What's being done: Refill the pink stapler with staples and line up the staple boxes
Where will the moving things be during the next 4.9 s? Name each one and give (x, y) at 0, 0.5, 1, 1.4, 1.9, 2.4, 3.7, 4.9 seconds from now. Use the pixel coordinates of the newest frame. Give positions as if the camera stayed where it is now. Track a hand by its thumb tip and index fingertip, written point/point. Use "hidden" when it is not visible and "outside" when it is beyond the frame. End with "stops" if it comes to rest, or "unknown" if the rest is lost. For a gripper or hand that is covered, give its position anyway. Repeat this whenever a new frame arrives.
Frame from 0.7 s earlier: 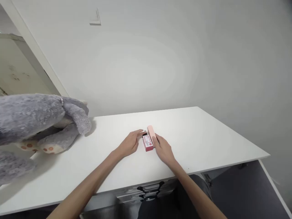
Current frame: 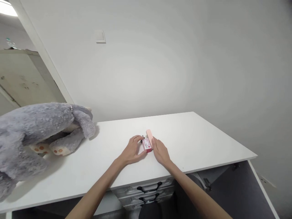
red and white staple box: (147, 144) (147, 144) (146, 145) (138, 151) (124, 145) (115, 142) (113, 147) (109, 148)
red and white staple box: hidden hidden hidden hidden hidden hidden (119, 143) (111, 145)
left hand: (145, 152)/(145, 139) (147, 154)/(144, 138) (148, 154)/(144, 138) (139, 162)/(135, 145) (126, 151)/(115, 142) (120, 146)/(107, 142) (118, 148)/(112, 140) (129, 143)/(131, 138)

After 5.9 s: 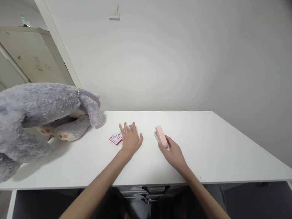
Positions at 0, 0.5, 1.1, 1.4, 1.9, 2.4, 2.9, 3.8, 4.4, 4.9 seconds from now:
pink stapler: (161, 137) (161, 140) (161, 144) (161, 145) (160, 146) (162, 146) (162, 146) (159, 148) stops
left hand: (141, 134)/(136, 122) (151, 141)/(153, 136) (159, 148)/(152, 149) (160, 150)/(149, 150) (161, 155)/(158, 150) (159, 151)/(159, 146) (155, 150)/(159, 151) (143, 134)/(142, 134) (140, 133)/(137, 134) (139, 134)/(136, 135)
right hand: (161, 142)/(161, 136) (166, 146)/(163, 141) (159, 146)/(160, 143) (160, 146)/(160, 143) (161, 145)/(161, 142) (163, 144)/(160, 141) (162, 146)/(159, 142) (161, 147)/(159, 143) (159, 147)/(159, 143) (155, 149)/(159, 150)

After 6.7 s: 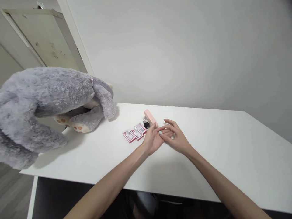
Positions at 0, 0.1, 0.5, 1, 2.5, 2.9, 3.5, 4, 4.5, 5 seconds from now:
red and white staple box: (129, 136) (129, 136) (129, 136) (129, 136) (139, 137) (165, 131) (161, 128) (160, 125) stops
silver strip of staples: (161, 133) (160, 133) (161, 133) (172, 126) hidden hidden hidden hidden hidden hidden
left hand: (157, 123)/(168, 125) (157, 123)/(168, 125) (158, 123)/(168, 125) (161, 123)/(170, 128) (139, 145)/(132, 131) (169, 138)/(161, 125) (158, 124)/(153, 122) (157, 123)/(155, 123) (164, 128)/(157, 127) (162, 127)/(155, 120)
right hand: (162, 135)/(160, 130) (161, 136)/(159, 130) (161, 136)/(160, 131) (173, 121)/(171, 122) (173, 129)/(166, 129) (170, 136)/(165, 135) (171, 129)/(165, 130) (174, 123)/(170, 125) (169, 127)/(166, 126) (170, 124)/(168, 122)

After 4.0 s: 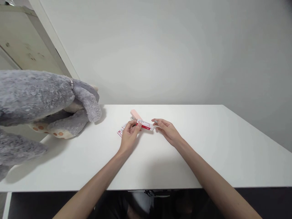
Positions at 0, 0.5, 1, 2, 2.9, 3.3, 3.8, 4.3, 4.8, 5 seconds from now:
red and white staple box: (145, 125) (147, 125) (146, 125) (148, 126) (119, 138) (117, 141) stops
left hand: (141, 123)/(140, 124) (147, 128)/(142, 127) (146, 127)/(141, 121) (148, 130)/(146, 121) (127, 142)/(115, 123) (125, 146)/(117, 126) (150, 145)/(154, 138) (158, 137)/(159, 136) stops
right hand: (157, 121)/(154, 124) (153, 126)/(151, 125) (154, 123)/(153, 122) (154, 124)/(151, 122) (160, 120)/(153, 123) (162, 119)/(155, 122) (159, 121)/(155, 124) (154, 123)/(153, 126) stops

